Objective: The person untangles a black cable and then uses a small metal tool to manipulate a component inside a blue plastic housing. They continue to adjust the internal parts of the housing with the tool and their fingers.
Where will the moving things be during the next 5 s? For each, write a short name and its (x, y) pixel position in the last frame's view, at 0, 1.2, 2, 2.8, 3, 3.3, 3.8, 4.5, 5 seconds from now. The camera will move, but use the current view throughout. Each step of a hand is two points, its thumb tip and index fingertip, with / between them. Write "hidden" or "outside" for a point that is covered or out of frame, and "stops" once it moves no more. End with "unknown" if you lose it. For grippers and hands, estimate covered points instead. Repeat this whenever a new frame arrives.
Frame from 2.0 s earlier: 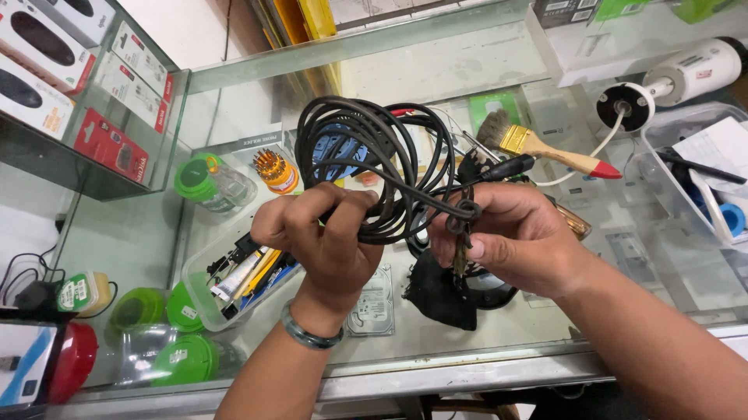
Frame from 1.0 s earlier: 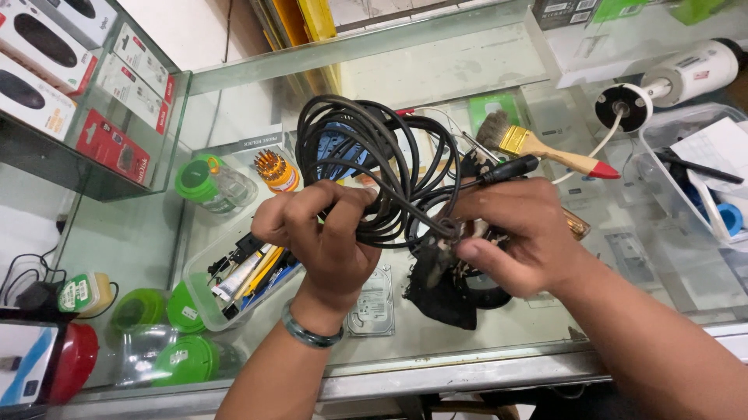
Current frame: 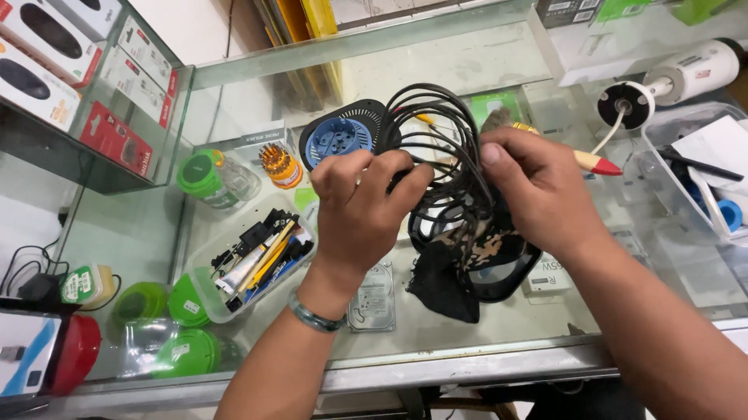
coiled black cable: (432, 152) (427, 183) (428, 175) (436, 167) (438, 163) (433, 160) (425, 151) (431, 154) (431, 189)
left hand: (405, 164)/(425, 175) (427, 201)/(421, 197) (429, 196)/(432, 189) (432, 196)/(444, 185) (431, 193)/(444, 182) (433, 195)/(441, 185) (367, 155)/(383, 146) (387, 153)/(404, 158) (390, 164)/(411, 159)
right hand: (487, 148)/(480, 164) (436, 191)/(437, 185) (441, 182)/(440, 156) (447, 199)/(448, 149) (440, 208)/(447, 148) (437, 206)/(451, 152) (492, 129)/(496, 101) (449, 169)/(444, 140) (477, 147)/(463, 143)

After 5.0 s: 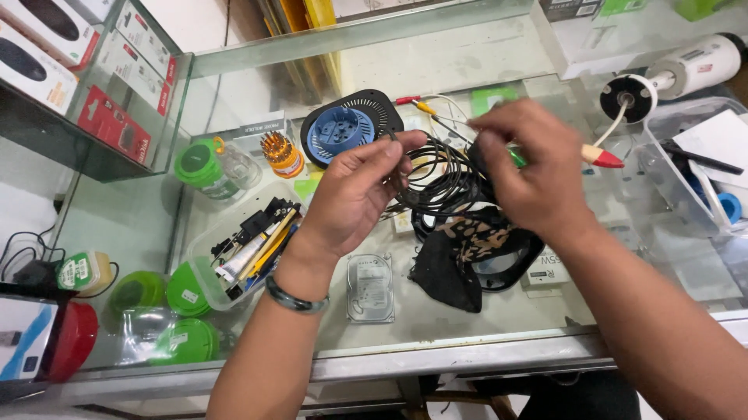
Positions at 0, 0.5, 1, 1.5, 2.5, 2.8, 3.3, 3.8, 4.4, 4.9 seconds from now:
coiled black cable: (438, 175) (436, 159) (451, 155) (429, 175) (433, 174) (438, 179) (436, 181) (427, 181) (431, 196) (428, 196)
brass contact strips: hidden (409, 240) (426, 188) (378, 141) (372, 154) (381, 155) (384, 140) (403, 150) (427, 164) (412, 163)
green-handled screwdriver: (512, 154) (512, 154) (512, 154) (512, 154) (512, 154) (501, 148) (492, 143) (505, 106) (499, 123) (439, 142)
left hand: (397, 150)/(418, 145) (424, 160)/(430, 168) (431, 195)/(438, 152) (402, 148)/(398, 143) (387, 155)/(388, 171) (392, 154)/(393, 160) (388, 139)/(368, 129) (386, 137)/(387, 130) (413, 152)/(419, 143) (400, 149)/(404, 146)
right hand: (486, 133)/(472, 129) (434, 210)/(420, 206) (481, 149)/(462, 141) (474, 131)/(464, 127) (435, 215)/(430, 214) (496, 134)/(489, 128) (502, 155)/(502, 150) (517, 120)/(515, 112) (494, 119)/(496, 114) (444, 137)/(445, 139)

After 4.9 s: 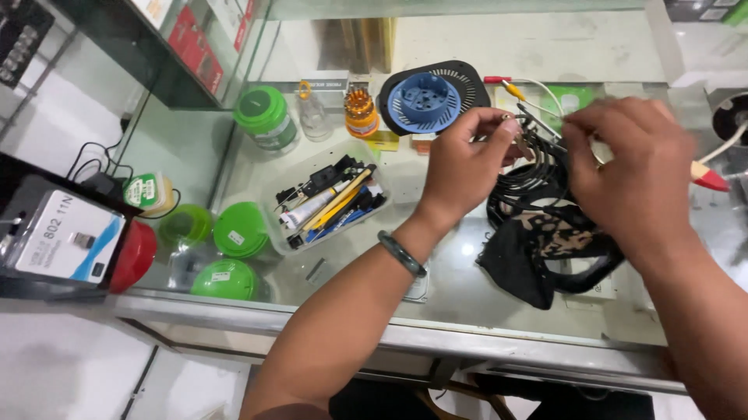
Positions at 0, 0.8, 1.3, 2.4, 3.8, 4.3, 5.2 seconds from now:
coiled black cable: (528, 181) (540, 180) (540, 179) (583, 135) (585, 130) (589, 130) (577, 132)
brass contact strips: (520, 142) (530, 144) (526, 136) (560, 176) (587, 166) (583, 178) (601, 158)
green-handled screwdriver: (554, 126) (594, 159) stops
small metal clipper tool: hidden hidden hidden (628, 184) (629, 214) (639, 215) (642, 201)
left hand: (514, 124)/(515, 123) (520, 127)/(519, 119) (512, 118)/(516, 116) (550, 161)/(563, 150) (565, 155)/(557, 152) (578, 170)/(565, 165) (578, 165)/(574, 168)
right hand: (569, 121)/(570, 123) (296, 182)/(295, 194) (255, 176)/(256, 191) (629, 190)/(620, 174) (618, 212)/(624, 198) (609, 201)/(614, 194) (640, 202)/(634, 169)

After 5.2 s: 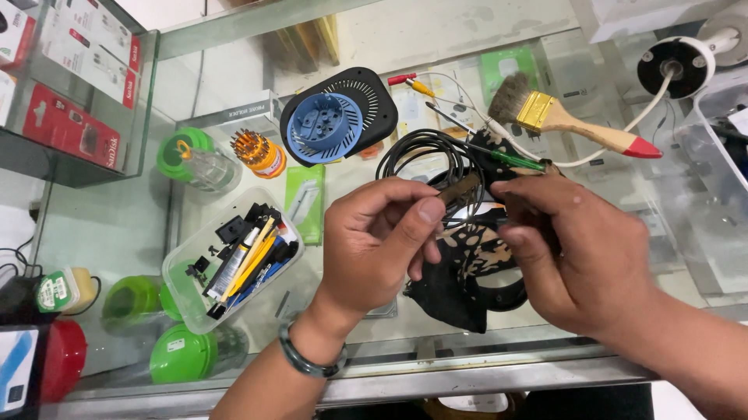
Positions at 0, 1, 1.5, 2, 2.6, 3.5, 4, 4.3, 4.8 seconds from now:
brass contact strips: (458, 190) (482, 210) (483, 210) (485, 210) (488, 213) (489, 224) (484, 220) (483, 220) (499, 224)
small metal clipper tool: (520, 222) (493, 230) (495, 229) (498, 229) (505, 229) (521, 252) (535, 247) (527, 238) (550, 230)
left hand: (434, 207)/(438, 204) (459, 232)/(461, 229) (462, 235)/(462, 231) (462, 233)/(465, 232) (466, 229)/(472, 212) (467, 248)/(464, 242) (460, 242)/(459, 245) (461, 241)/(459, 244) (471, 243)/(475, 231)
right hand: (516, 225)/(508, 184) (496, 231)/(504, 217) (495, 233)/(502, 220) (501, 234)/(502, 222) (510, 232)/(507, 230) (501, 250)/(507, 225) (528, 253)/(524, 233) (560, 247)/(522, 233) (498, 240)/(498, 205)

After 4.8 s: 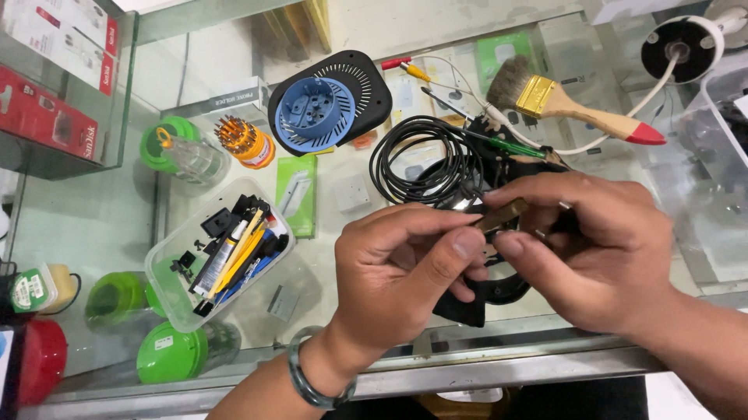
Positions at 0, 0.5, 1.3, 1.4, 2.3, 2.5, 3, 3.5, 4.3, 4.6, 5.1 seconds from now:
coiled black cable: (421, 162) (426, 162) (431, 146) (432, 149) (430, 159) stops
brass contact strips: (500, 216) (506, 212) (494, 230) (490, 242) (485, 196) (486, 196) (487, 193) (487, 209) (489, 229) (491, 232) (489, 213)
small metal clipper tool: (554, 222) (557, 239) (536, 236) (530, 245) (539, 261) (543, 254) (547, 252) (542, 260) (536, 275) (546, 265) (557, 233)
left hand: (471, 237)/(475, 224) (481, 236)/(478, 216) (458, 227)/(478, 197) (482, 245)/(490, 197) (470, 227)/(463, 199) (472, 230)/(461, 200) (471, 230)/(456, 202) (493, 242)/(473, 202) (496, 260)/(479, 190) (497, 258)/(490, 199) (480, 255)/(474, 268)
right hand: (498, 233)/(498, 196) (503, 226)/(512, 215) (494, 217)/(498, 207) (487, 227)/(488, 217) (491, 230)/(494, 210) (498, 230)/(493, 212) (491, 232)/(491, 220) (507, 230)/(501, 226) (502, 241)/(499, 237) (503, 234)/(504, 237) (496, 235)/(507, 246)

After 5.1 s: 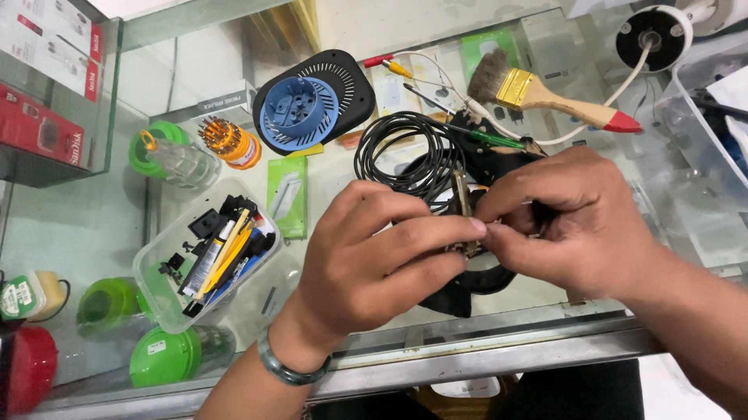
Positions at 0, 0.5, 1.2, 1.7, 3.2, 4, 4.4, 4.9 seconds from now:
brass contact strips: (464, 204) (465, 196) (441, 196) (431, 196) (447, 202) (453, 225) (463, 230) (454, 215)
small metal clipper tool: (532, 222) (519, 234) (516, 235) (513, 237) (512, 279) (515, 290) (512, 291) (498, 284)
left hand: (453, 244)/(450, 258) (472, 244)/(428, 171) (442, 212)/(403, 139) (431, 207)/(396, 140) (447, 225)/(426, 183) (454, 246)/(428, 208) (466, 246)/(449, 220) (458, 232)/(437, 201)
right hand: (474, 226)/(484, 236) (476, 212)/(481, 228) (478, 209)/(458, 210) (453, 222)/(459, 205) (471, 235)/(476, 225) (478, 238)/(481, 225) (492, 245)/(479, 234) (482, 249)/(477, 226)

